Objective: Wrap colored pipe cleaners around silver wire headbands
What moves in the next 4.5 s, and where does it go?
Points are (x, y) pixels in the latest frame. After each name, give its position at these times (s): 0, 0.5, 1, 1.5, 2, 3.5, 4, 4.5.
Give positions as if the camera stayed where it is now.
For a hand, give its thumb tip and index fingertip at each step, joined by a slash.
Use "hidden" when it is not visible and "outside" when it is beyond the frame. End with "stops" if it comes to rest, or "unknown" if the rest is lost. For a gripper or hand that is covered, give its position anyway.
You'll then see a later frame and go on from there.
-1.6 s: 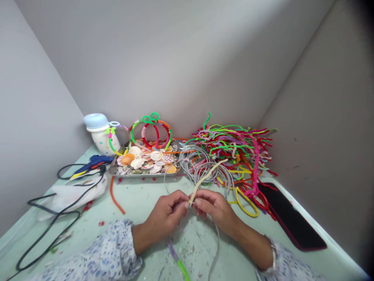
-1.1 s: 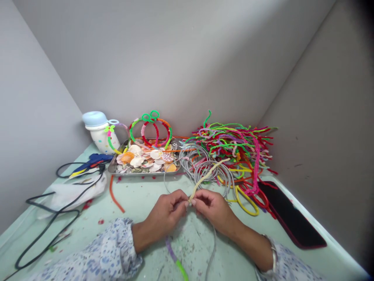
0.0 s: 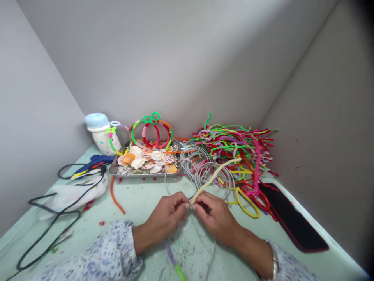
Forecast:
pale yellow pipe cleaner: (213, 177) (212, 175) (241, 199) (243, 230) (244, 221) (228, 255) (226, 254) (217, 255)

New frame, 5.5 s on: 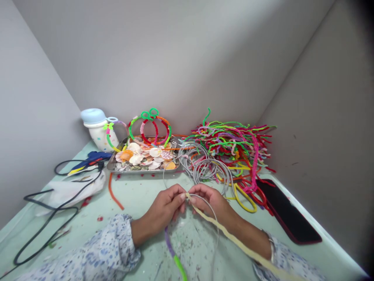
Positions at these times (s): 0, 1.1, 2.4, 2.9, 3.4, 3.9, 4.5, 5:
silver wire headband partly wrapped in green and purple: (168, 242) (164, 242) (156, 235) (154, 237) (162, 239) (164, 241) stops
pale yellow pipe cleaner: (233, 238) (213, 240) (205, 229) (192, 201) (195, 189) (217, 177) (213, 181) (216, 180)
left hand: (186, 194)/(187, 202) (188, 196)/(186, 204) (189, 200)/(187, 207) (190, 202)/(190, 209) (188, 196)/(190, 201) stops
right hand: (189, 199)/(190, 196) (190, 200)/(188, 198) (195, 205)/(187, 200) (198, 198)/(191, 198) (204, 191)/(196, 187) (194, 194)/(192, 195) (191, 199)/(191, 197) (190, 199)/(190, 197)

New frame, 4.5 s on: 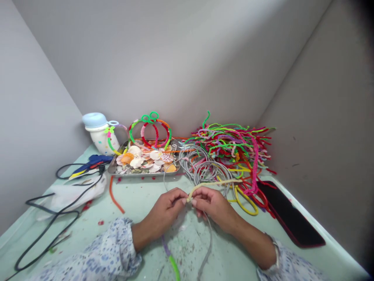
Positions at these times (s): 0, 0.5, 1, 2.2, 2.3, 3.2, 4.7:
silver wire headband partly wrapped in green and purple: (165, 246) (165, 246) (165, 247) (165, 247) (165, 247) (166, 245) (174, 247)
pale yellow pipe cleaner: (214, 183) (217, 183) (220, 186) (229, 189) (230, 190) (225, 181) (218, 178)

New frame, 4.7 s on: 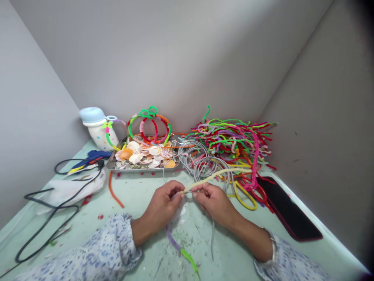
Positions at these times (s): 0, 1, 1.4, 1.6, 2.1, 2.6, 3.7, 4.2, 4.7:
pale yellow pipe cleaner: (217, 173) (220, 176) (222, 177) (223, 183) (229, 201) (230, 200) (228, 227) (223, 230) (221, 235)

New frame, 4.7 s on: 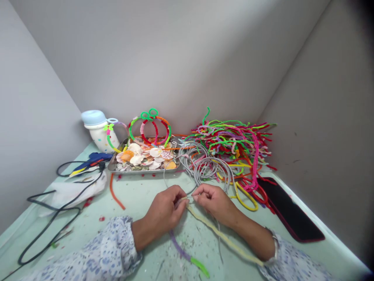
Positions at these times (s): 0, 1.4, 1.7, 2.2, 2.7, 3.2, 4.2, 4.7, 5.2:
silver wire headband partly wrapped in green and purple: (177, 246) (176, 246) (177, 248) (174, 247) (170, 245) (162, 237) (162, 240) (168, 238) (167, 240)
pale yellow pipe cleaner: (222, 236) (223, 241) (222, 242) (219, 243) (211, 240) (227, 243) (204, 193) (213, 187) (216, 178)
right hand: (194, 197)/(193, 198) (191, 199)/(191, 199) (190, 201)/(190, 201) (193, 200)/(191, 198) (196, 201)/(191, 201) (196, 203)/(191, 205) (200, 194)/(195, 189) (193, 197)/(193, 205) (195, 187)/(193, 194)

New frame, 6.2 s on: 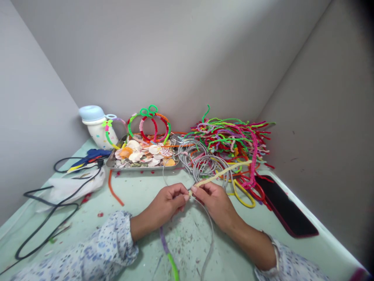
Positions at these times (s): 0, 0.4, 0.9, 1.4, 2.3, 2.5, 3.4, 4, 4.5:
pale yellow pipe cleaner: (219, 174) (215, 176) (216, 172) (216, 173) (217, 174) (217, 172) (223, 192) (228, 227) (229, 233)
right hand: (193, 187)/(194, 194) (191, 194)/(190, 194) (192, 194)/(190, 194) (192, 195)/(188, 195) (192, 193)/(189, 195) (191, 193)/(188, 195) (193, 201)/(192, 212) (195, 197)/(191, 196) (195, 199)/(195, 203)

